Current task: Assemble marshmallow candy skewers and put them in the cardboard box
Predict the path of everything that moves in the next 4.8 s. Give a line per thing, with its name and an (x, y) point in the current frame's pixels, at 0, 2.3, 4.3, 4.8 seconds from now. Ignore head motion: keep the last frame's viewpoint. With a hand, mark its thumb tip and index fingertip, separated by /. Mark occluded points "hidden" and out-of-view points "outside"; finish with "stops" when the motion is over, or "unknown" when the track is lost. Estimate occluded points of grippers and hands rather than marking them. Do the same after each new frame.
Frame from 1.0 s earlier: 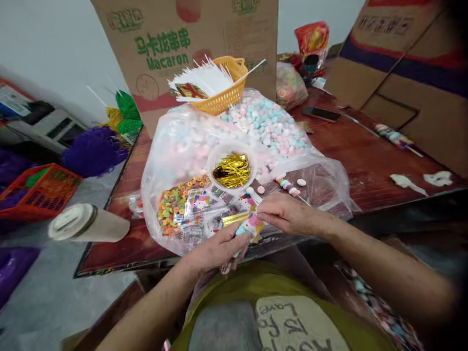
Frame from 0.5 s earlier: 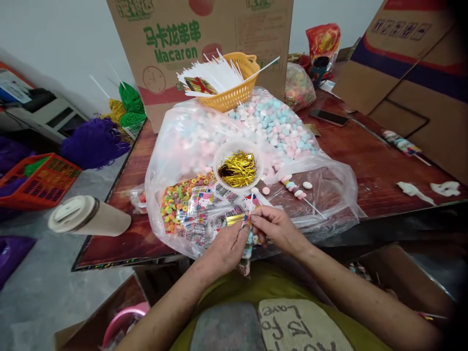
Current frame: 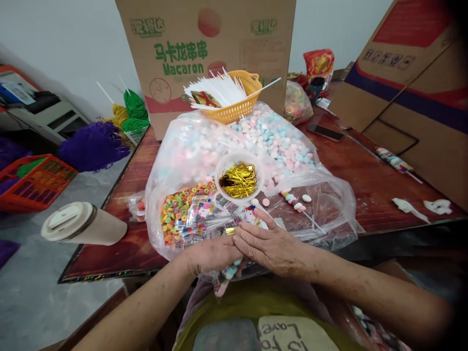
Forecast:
wrapped marshmallow skewer: (233, 267) (230, 252) hidden (419, 322)
left hand: (249, 252)/(241, 266) (237, 237)/(239, 239) (247, 209)/(241, 214) (244, 219)/(242, 212)
right hand: (256, 251)/(240, 244) (238, 237)/(236, 236) (367, 261)/(370, 257) (260, 215)/(259, 221)

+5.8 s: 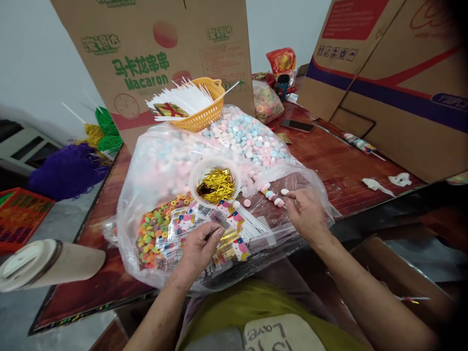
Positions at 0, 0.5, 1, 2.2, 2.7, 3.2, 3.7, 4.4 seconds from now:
pastel marshmallow skewer: (273, 197) (273, 197) (273, 197) (286, 195) (263, 236) (250, 253) (247, 257) (227, 272)
clear printed candy wrapper: (223, 232) (232, 237) (238, 234) (219, 234) (234, 241) (245, 253) (245, 257) (228, 269)
left hand: (222, 230)/(221, 236) (240, 242)/(233, 248) (245, 244)/(238, 243) (213, 235)/(220, 232) (224, 243)/(219, 250) (263, 281)/(245, 264) (266, 271)/(260, 254) (249, 253)/(244, 258)
right hand: (282, 198)/(283, 196) (240, 232)/(246, 241) (241, 230)/(250, 239) (303, 210)/(297, 202) (301, 232)/(288, 231) (281, 243)/(269, 247) (258, 253)/(259, 255) (257, 225)/(245, 206)

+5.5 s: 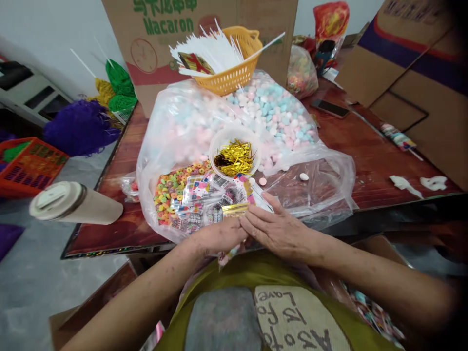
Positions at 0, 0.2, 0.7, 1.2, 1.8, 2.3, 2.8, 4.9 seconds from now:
pastel marshmallow skewer: (233, 252) (225, 251) (210, 205) (216, 205) (231, 213) (237, 206) (229, 245) hidden
wrapped marshmallow skewer: (399, 137) (399, 137) (399, 137) (399, 137) (399, 137) (399, 137) (399, 137) (429, 123)
clear printed candy wrapper: (233, 252) (223, 252) (210, 205) (216, 207) (231, 213) (237, 206) (228, 247) hidden
gold twist tie: hidden hidden hidden (233, 145) (235, 197) (240, 196) (239, 225) hidden
left hand: (254, 232)/(249, 245) (254, 238)/(251, 249) (219, 202)/(223, 207) (218, 183)/(222, 188) (238, 197)/(239, 197) (239, 203)/(241, 212) (238, 228)/(243, 225) unknown
right hand: (261, 234)/(244, 227) (255, 236)/(257, 236) (240, 167)/(245, 174) (235, 147)/(236, 155) (252, 200)/(239, 196) (244, 203)/(245, 175) (240, 230)/(241, 232) (415, 143)/(417, 147)

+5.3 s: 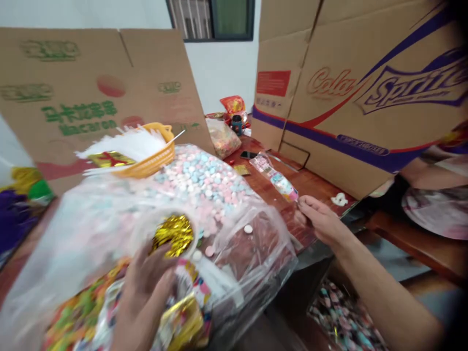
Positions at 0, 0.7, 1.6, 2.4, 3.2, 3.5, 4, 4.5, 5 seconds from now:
wrapped marshmallow skewer: (282, 184) outside outside outside outside outside outside outside outside
right hand: (295, 200)/(297, 211) outside (156, 328)/(163, 335) (114, 336)/(118, 330) outside outside outside outside outside

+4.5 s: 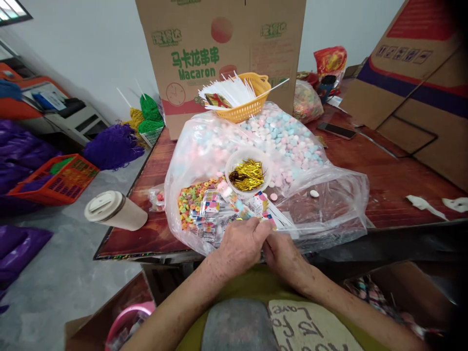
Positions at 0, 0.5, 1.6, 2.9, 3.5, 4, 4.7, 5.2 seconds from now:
wrapped marshmallow skewer: (245, 210) (239, 216) (238, 207) (251, 223) (252, 232) (254, 235) (261, 237) (256, 224)
left hand: (258, 235)/(267, 229) (253, 238)/(258, 238) (243, 229)/(244, 222) (259, 215)/(262, 219) (256, 209)/(256, 209) (254, 214)/(251, 210) (258, 229)/(257, 216) (258, 234)/(256, 224)
right hand: (264, 239)/(258, 241) (265, 238)/(256, 237) (258, 234)/(255, 229) (269, 198)/(263, 195) (262, 208)/(264, 213) (261, 210)/(262, 213) (271, 223)/(270, 224) (281, 234)/(281, 224)

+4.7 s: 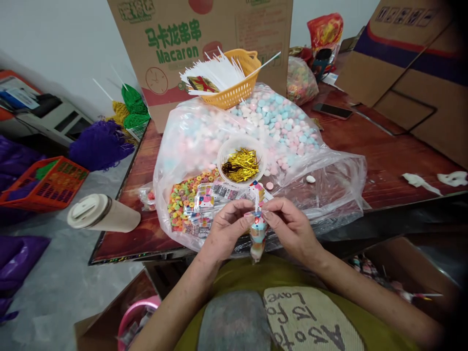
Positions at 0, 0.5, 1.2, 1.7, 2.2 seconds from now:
wrapped marshmallow skewer: (257, 230) (251, 218) (397, 123) (362, 143) (362, 143)
left hand: (253, 223)/(251, 209) (254, 228)/(251, 218) (227, 209)/(224, 205) (227, 214)/(224, 226) (205, 197)/(239, 211)
right hand: (266, 216)/(265, 216) (277, 227)/(276, 218) (366, 165)/(398, 147) (287, 212)/(296, 225) (293, 200)/(289, 194)

